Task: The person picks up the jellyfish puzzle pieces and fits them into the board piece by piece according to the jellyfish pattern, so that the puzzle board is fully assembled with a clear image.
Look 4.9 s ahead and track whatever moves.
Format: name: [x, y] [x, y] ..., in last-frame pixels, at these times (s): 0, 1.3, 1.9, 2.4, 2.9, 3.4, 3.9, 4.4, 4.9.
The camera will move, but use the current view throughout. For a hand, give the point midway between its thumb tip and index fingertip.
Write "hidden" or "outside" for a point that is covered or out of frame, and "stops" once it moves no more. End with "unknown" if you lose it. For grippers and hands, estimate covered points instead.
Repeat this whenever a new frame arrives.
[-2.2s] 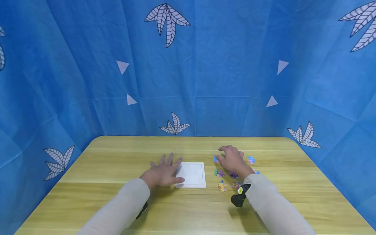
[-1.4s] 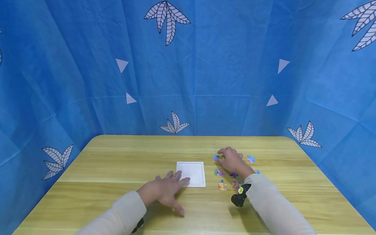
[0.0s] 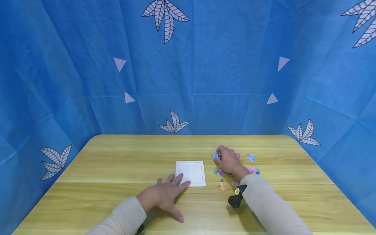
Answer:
blue and pink corner puzzle piece: [216, 157] [202, 160] [191, 163] [183, 165] stops
right hand: [215, 154] [203, 157] [194, 160] [186, 162] [184, 162] [184, 161] [184, 161] [189, 156] [203, 153]

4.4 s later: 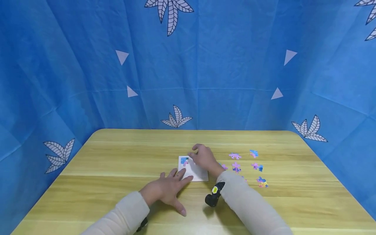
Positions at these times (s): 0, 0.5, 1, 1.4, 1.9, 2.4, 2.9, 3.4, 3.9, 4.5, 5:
pink jellyfish face puzzle piece: [235, 156] [235, 156] hidden hidden hidden [233, 156] [234, 155] [234, 153] [233, 153] [225, 151] [216, 152]
right hand: [192, 151] [206, 148] [215, 148] [223, 149] [231, 150] [235, 153] [233, 154] [233, 154] [232, 151] [224, 150] [215, 150]

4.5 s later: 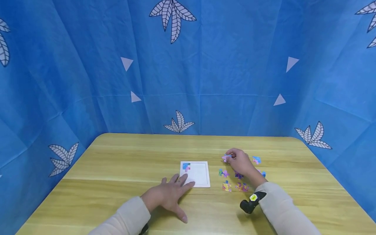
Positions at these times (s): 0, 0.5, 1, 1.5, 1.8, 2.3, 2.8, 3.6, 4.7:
pink jellyfish face puzzle piece: [227, 157] [218, 158] [204, 161] [195, 164] stops
right hand: [226, 156] [217, 156] [205, 160] [196, 162] [195, 162] [195, 163] [197, 163] [197, 164] [215, 156]

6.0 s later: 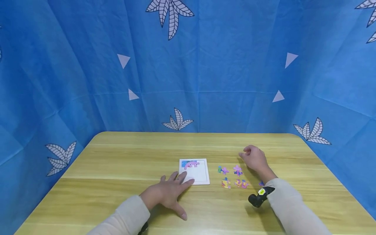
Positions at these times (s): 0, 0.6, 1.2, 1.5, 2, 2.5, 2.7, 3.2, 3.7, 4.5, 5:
light blue corner puzzle piece: [256, 156] [255, 156] [256, 156] [255, 155] [252, 155] [242, 154] [241, 153] [236, 153] [232, 154] [220, 157] [213, 159]
right hand: [242, 152] [255, 154] [256, 154] [255, 154] [253, 151] [243, 151] [241, 151] [236, 151] [232, 152] [221, 155] [216, 156]

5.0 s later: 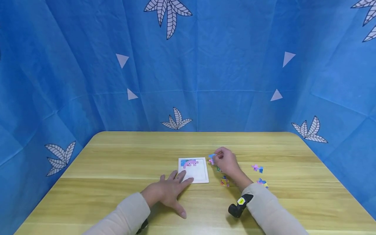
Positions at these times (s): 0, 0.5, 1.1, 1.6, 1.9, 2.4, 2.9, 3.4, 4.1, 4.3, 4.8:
light blue corner puzzle piece: [212, 158] [206, 160] [201, 162] stops
right hand: [215, 155] [209, 156] [203, 158] [202, 159] [202, 159] [203, 159] [203, 160] [204, 156] [220, 162] [220, 166] [221, 167]

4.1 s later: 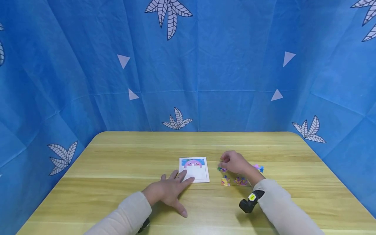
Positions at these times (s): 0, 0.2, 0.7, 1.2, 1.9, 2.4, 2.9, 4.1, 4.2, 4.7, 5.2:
green and pink puzzle piece: [222, 168] [222, 168] [222, 167] [222, 166] [215, 164] [200, 164] [191, 166] [186, 169] stops
right hand: [220, 162] [221, 165] [221, 166] [221, 165] [214, 160] [202, 160] [194, 162] [188, 166] stops

